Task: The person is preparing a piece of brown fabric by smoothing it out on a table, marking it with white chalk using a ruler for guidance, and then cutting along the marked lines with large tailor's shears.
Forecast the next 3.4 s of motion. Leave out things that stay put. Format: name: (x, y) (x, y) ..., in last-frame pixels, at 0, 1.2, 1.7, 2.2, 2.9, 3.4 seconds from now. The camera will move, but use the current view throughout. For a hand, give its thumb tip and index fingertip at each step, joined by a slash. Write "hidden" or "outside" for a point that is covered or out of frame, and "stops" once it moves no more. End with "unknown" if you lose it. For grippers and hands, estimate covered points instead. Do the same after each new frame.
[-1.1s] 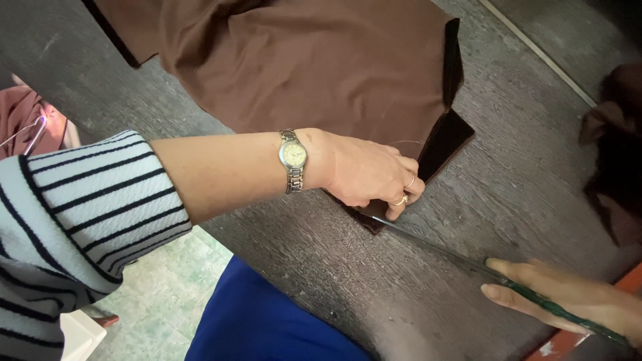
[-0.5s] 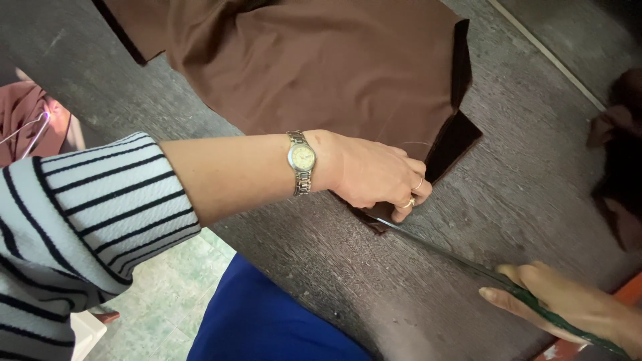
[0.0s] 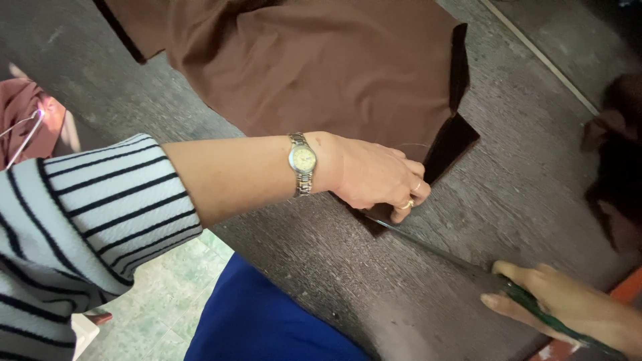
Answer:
large green-handled tailor's shears: (499, 281) (491, 284) (489, 286) (483, 281) (489, 291) (470, 278)
right hand: (484, 302)/(503, 299) (469, 292)/(500, 309) (488, 310)/(473, 286) (460, 287)/(490, 302) (524, 360)/(483, 298) (449, 284)/(466, 291)

